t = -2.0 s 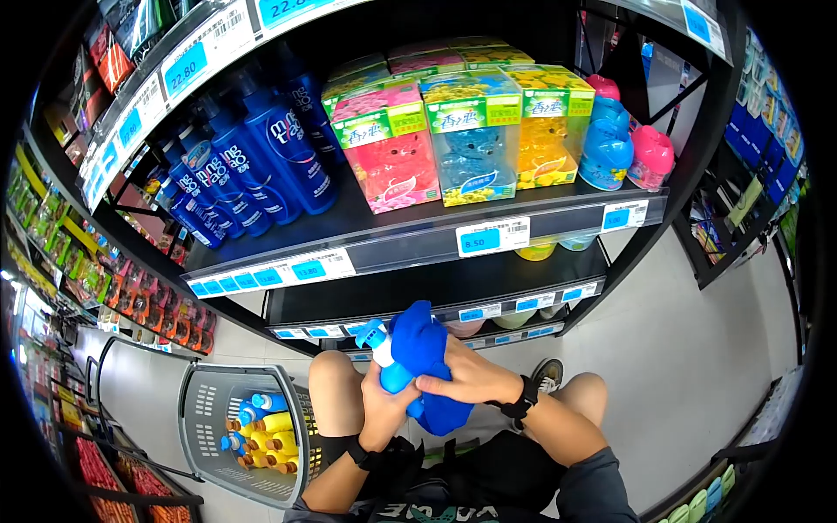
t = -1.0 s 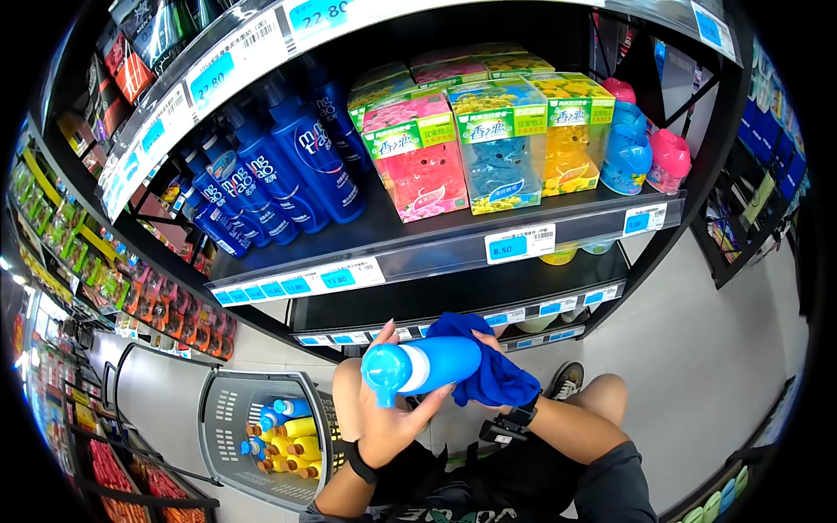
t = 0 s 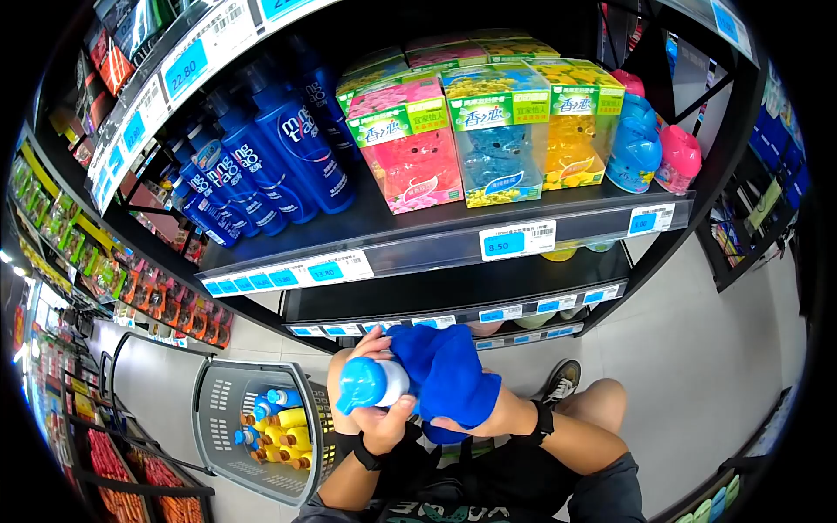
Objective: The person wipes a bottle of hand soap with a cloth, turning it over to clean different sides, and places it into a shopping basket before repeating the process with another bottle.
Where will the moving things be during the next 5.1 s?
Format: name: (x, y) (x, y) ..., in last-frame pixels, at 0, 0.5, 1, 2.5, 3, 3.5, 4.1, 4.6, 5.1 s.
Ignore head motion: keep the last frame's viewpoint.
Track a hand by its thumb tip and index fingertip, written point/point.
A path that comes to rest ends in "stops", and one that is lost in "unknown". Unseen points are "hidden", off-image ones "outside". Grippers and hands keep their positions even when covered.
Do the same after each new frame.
blue cloth: (447, 375) (479, 394) (495, 369) (447, 400) (464, 385) (475, 411) (504, 374) (490, 401) (514, 386)
blue hand soap pump bottle: (396, 382) (416, 413) (416, 372) (384, 379) (392, 398) (388, 371) (419, 385) (415, 382) (409, 389)
left hand: (415, 395)/(390, 356) (425, 456)/(394, 392) (443, 392)/(385, 349) (380, 391)/(347, 342) (357, 395)/(354, 358) (311, 366)/(323, 345) (358, 381)/(351, 351) (356, 392)/(344, 349) (353, 403)/(337, 360)
right hand: (437, 422)/(434, 388) (445, 366)/(420, 375) (475, 327)/(462, 328) (431, 402)/(417, 370) (454, 367)/(440, 346) (437, 409)/(410, 383) (483, 346)/(446, 345) (470, 361)/(423, 374) (500, 340)/(462, 329)

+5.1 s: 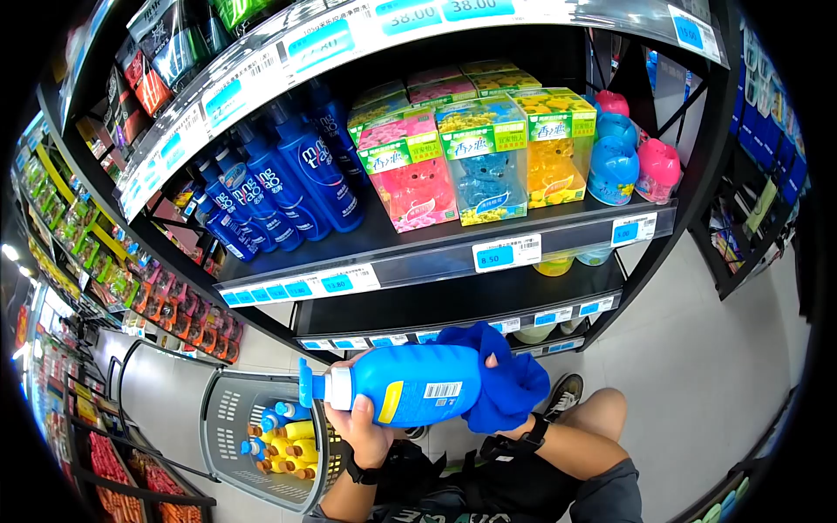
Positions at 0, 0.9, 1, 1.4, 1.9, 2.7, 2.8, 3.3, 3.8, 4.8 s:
blue cloth: (506, 383) (455, 392) (462, 391) (462, 398) (461, 388) (471, 408) (481, 410) (505, 369) (462, 385) (479, 397)
blue hand soap pump bottle: (411, 384) (409, 400) (415, 397) (400, 400) (383, 391) (401, 391) (407, 400) (418, 382) (394, 380) (439, 423)
left hand: (359, 394)/(347, 359) (442, 410)/(408, 378) (434, 408)/(402, 373) (395, 409)/(355, 369) (350, 402)/(314, 367) (360, 405)/(334, 362) (365, 421)/(342, 369) (409, 408)/(378, 355) (389, 387)/(373, 359) (450, 421)/(445, 388)
right hand: (491, 340)/(458, 332) (438, 440)/(438, 382) (442, 429)/(443, 378) (456, 369)/(441, 359) (439, 406)/(435, 371) (482, 354)/(421, 375) (472, 351)/(411, 379) (478, 354)/(448, 344) (441, 405)/(437, 377) (455, 382)/(447, 365)

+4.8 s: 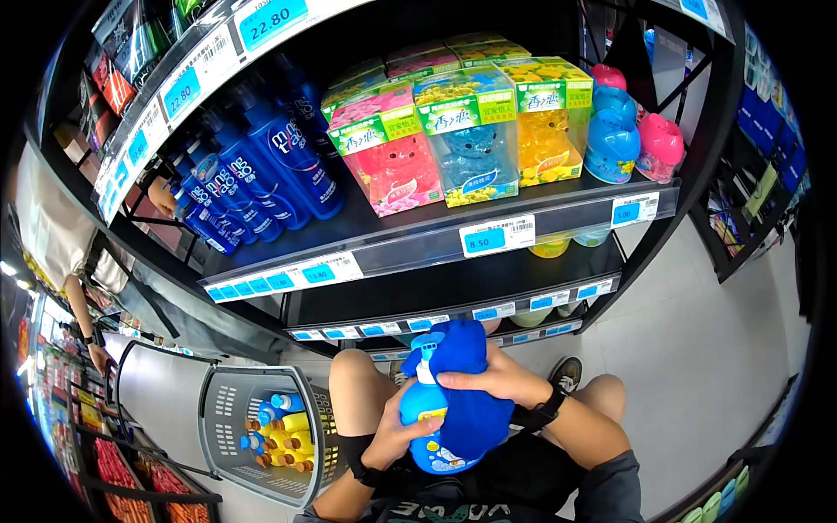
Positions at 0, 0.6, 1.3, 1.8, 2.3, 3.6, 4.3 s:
blue cloth: (471, 392) (453, 373) (503, 317) (466, 376) (503, 356) (505, 307) (459, 345)
blue hand soap pump bottle: (430, 418) (454, 442) (442, 407) (406, 346) (471, 323) (503, 263) (497, 261)
left hand: (441, 417)/(436, 381) (451, 430)/(450, 394) (429, 392)/(431, 375) (383, 332)/(393, 324) (482, 325)/(460, 293) (491, 274)/(478, 249) (226, 424)/(231, 419)
right hand: (444, 377)/(436, 357) (448, 386)/(444, 354) (520, 289)/(526, 273) (454, 342)/(444, 341) (491, 341)/(482, 335) (512, 294)/(510, 290) (467, 342)/(460, 320)

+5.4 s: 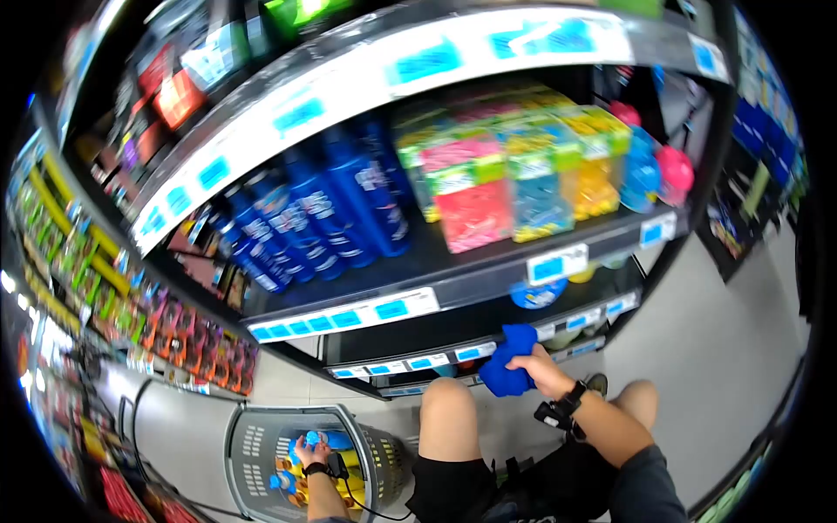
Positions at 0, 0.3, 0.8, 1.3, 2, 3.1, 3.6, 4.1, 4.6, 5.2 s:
blue cloth: (507, 362) (510, 353) (501, 376) (547, 356) (544, 352) (481, 421) (530, 368) (512, 385) (529, 357) (523, 375)
blue hand soap pump bottle: (333, 441) (328, 435) (488, 387) (541, 355) (509, 377) (482, 402) (504, 429) (522, 438) (517, 429) (491, 427)
left hand: (299, 431)/(309, 431) (276, 426)/(283, 425) (349, 426)/(351, 399) (523, 394)/(481, 324) (515, 401)/(488, 370) (499, 421)/(483, 395) (508, 448)/(495, 413) (522, 455)/(513, 424) (520, 443)/(508, 417) (463, 428)/(471, 407)
right hand: (511, 360)/(505, 346) (515, 361)/(505, 341) (518, 368)/(486, 369) (541, 349)/(515, 342) (563, 349)/(523, 345) (506, 460)/(490, 435) (544, 357)/(521, 344) (520, 397)/(512, 365) (547, 342)/(539, 332) (532, 361)/(497, 367)

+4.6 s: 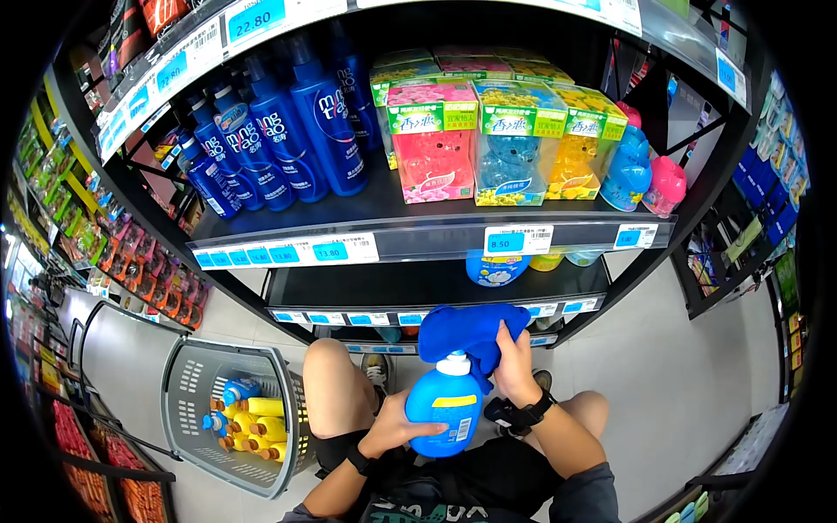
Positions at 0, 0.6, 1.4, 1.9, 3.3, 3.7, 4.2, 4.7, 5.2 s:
blue cloth: (471, 335) (460, 352) (409, 313) (454, 357) (441, 403) (444, 384) (425, 354) (463, 362) (450, 389)
blue hand soap pump bottle: (443, 409) (415, 400) (427, 372) (421, 368) (374, 358) (378, 351) (394, 371) (419, 383) (419, 358)
left hand: (445, 425)/(439, 394) (386, 395)/(400, 375) (407, 376)/(406, 343) (462, 385)/(435, 331) (394, 386)/(359, 348) (403, 375)/(363, 347) (417, 393)/(394, 357) (432, 412)/(406, 364) (436, 393)/(392, 348)
right hand: (492, 323)/(486, 311) (472, 338)/(435, 338) (477, 315)/(432, 324) (469, 326)/(426, 330) (440, 369)/(401, 386) (425, 377)/(409, 364) (426, 416)/(420, 367) (469, 327)/(425, 341) (464, 332)/(422, 337)

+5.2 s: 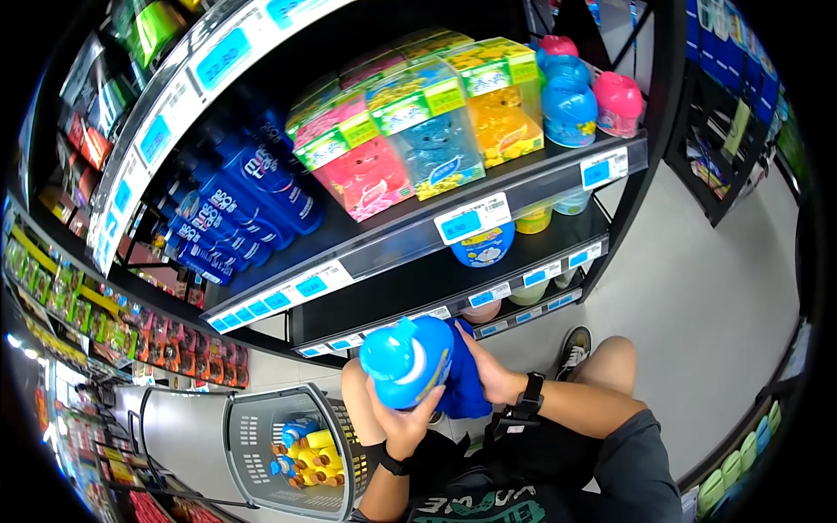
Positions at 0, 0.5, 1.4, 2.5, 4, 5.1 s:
blue cloth: (463, 379) (478, 381) (514, 313) (519, 273) (502, 319) (401, 355)
left hand: (442, 388)/(387, 357) (439, 363)/(403, 339) (356, 249)/(354, 240) (292, 292)/(299, 283) (298, 418)/(298, 424) (374, 372)/(386, 345)
right hand: (459, 322)/(424, 337) (472, 327)/(446, 344) (512, 284)/(498, 297) (518, 254)/(509, 259) (501, 300)/(503, 280) (407, 401)/(378, 358)

